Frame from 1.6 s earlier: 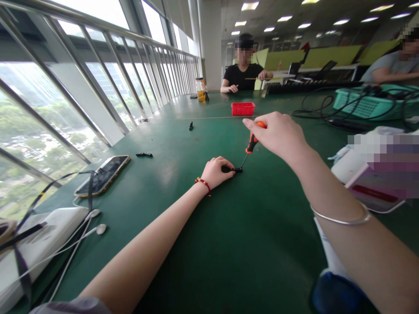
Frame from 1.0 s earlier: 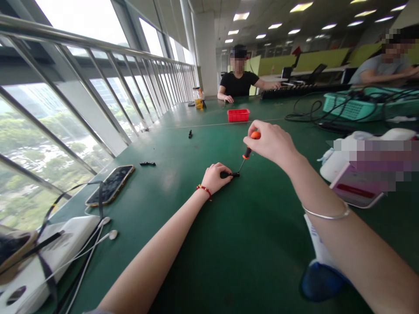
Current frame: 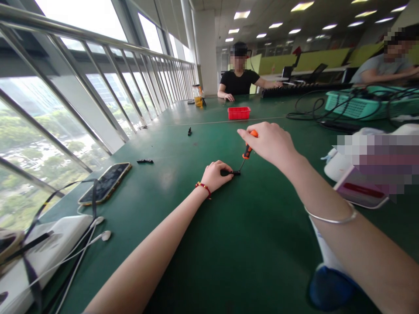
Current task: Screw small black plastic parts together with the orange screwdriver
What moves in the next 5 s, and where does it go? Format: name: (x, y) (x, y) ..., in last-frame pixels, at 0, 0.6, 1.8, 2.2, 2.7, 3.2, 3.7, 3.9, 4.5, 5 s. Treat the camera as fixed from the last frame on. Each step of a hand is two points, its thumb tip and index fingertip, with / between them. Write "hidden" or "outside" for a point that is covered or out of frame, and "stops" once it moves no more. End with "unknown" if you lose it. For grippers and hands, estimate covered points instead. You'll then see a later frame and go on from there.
orange and black screwdriver: (248, 150) (247, 148) (246, 149) (247, 150) (248, 150) (247, 150) (245, 131) (242, 153) (241, 167) (240, 167)
right hand: (242, 132)/(248, 144) (242, 136)/(247, 138) (241, 136)/(246, 137) (242, 131)/(248, 141) (241, 132)/(251, 143) (243, 139)/(247, 135) (241, 121)/(242, 128) (246, 156)/(241, 156) (241, 174)/(238, 172) (240, 174)/(238, 172)

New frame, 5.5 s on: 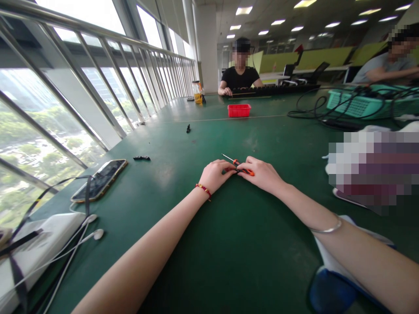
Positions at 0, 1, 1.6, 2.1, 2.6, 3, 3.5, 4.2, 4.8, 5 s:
orange and black screwdriver: (240, 166) (240, 164) (240, 164) (251, 154) (248, 157) (249, 157) (249, 158) (248, 159) (250, 158) (252, 155)
small black plastic part: (234, 170) (236, 170) (235, 168) (232, 174) (156, 169) (140, 173) (141, 175) (142, 175) (173, 176) (220, 179)
left hand: (235, 171)/(236, 171) (233, 172)/(237, 171) (234, 170)/(234, 170) (237, 178)/(237, 177) (164, 170)/(161, 169) (146, 173)/(142, 171) (141, 174)/(138, 172) (143, 174)/(140, 172) (176, 173)/(174, 174) (223, 180)/(224, 180)
right hand: (239, 173)/(237, 170) (239, 171)/(238, 171) (239, 171)/(237, 169) (252, 159)/(246, 159) (249, 162)/(244, 162) (250, 162)/(244, 162) (250, 163)/(244, 163) (249, 164)/(244, 164) (250, 167)/(244, 159) (251, 162)/(248, 155)

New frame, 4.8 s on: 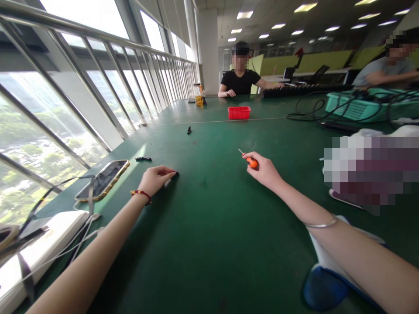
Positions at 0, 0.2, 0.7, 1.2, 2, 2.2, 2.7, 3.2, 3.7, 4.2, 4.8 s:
orange and black screwdriver: (248, 159) (251, 157) (255, 150) (250, 142) (249, 149) stops
small black plastic part: (174, 176) (219, 179) (236, 178) (232, 175) stops
left hand: (177, 173)/(175, 174) (222, 181)/(223, 180) (242, 178)/(239, 180) (236, 176)/(235, 177) (236, 176)/(235, 178) (236, 176)/(235, 177) stops
right hand: (249, 168)/(243, 160) (250, 163)/(246, 157) (251, 150)/(255, 150) (248, 127)/(257, 132) (244, 137)/(253, 141) (245, 130)/(252, 144) (247, 130)/(254, 142) (248, 135)/(248, 134) (248, 138)/(249, 135) (245, 136)/(253, 143) (248, 138)/(249, 136)

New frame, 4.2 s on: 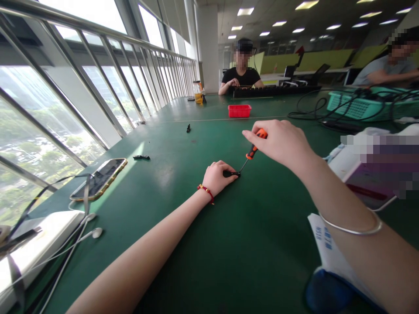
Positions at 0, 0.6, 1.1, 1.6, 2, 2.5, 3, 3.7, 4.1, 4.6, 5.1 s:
right hand: (247, 134)/(254, 142) (250, 136)/(251, 134) (248, 133)/(254, 142) (250, 136)/(251, 135) (250, 136)/(251, 133) (250, 132)/(256, 143) (250, 137)/(252, 137) (249, 135)/(253, 139) (253, 138)/(256, 133) (251, 136)/(256, 135) (248, 135)/(248, 134)

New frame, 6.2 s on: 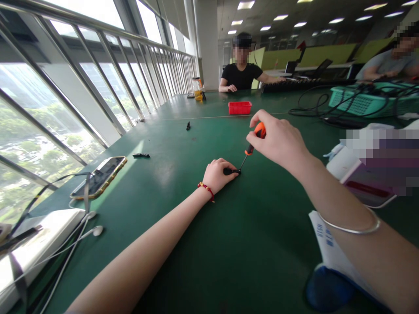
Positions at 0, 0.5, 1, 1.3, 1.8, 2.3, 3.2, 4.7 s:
right hand: (248, 133)/(252, 130) (249, 130)/(254, 135) (245, 131)/(255, 139) (246, 131)/(254, 139) (250, 131)/(252, 134) (249, 134)/(250, 131) (249, 128)/(254, 139) (251, 132)/(249, 131)

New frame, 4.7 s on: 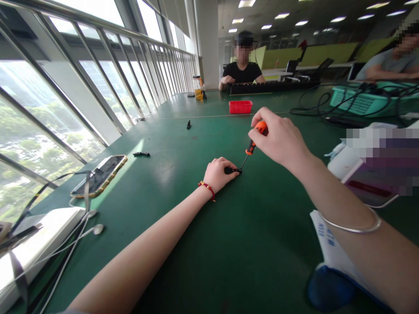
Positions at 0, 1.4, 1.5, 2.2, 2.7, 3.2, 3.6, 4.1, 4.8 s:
right hand: (252, 130)/(251, 129) (248, 127)/(257, 137) (251, 128)/(256, 134) (247, 128)/(256, 139) (249, 134)/(253, 128) (252, 132)/(256, 130) (253, 130)/(255, 131) (250, 124)/(256, 137) (257, 127)/(258, 131)

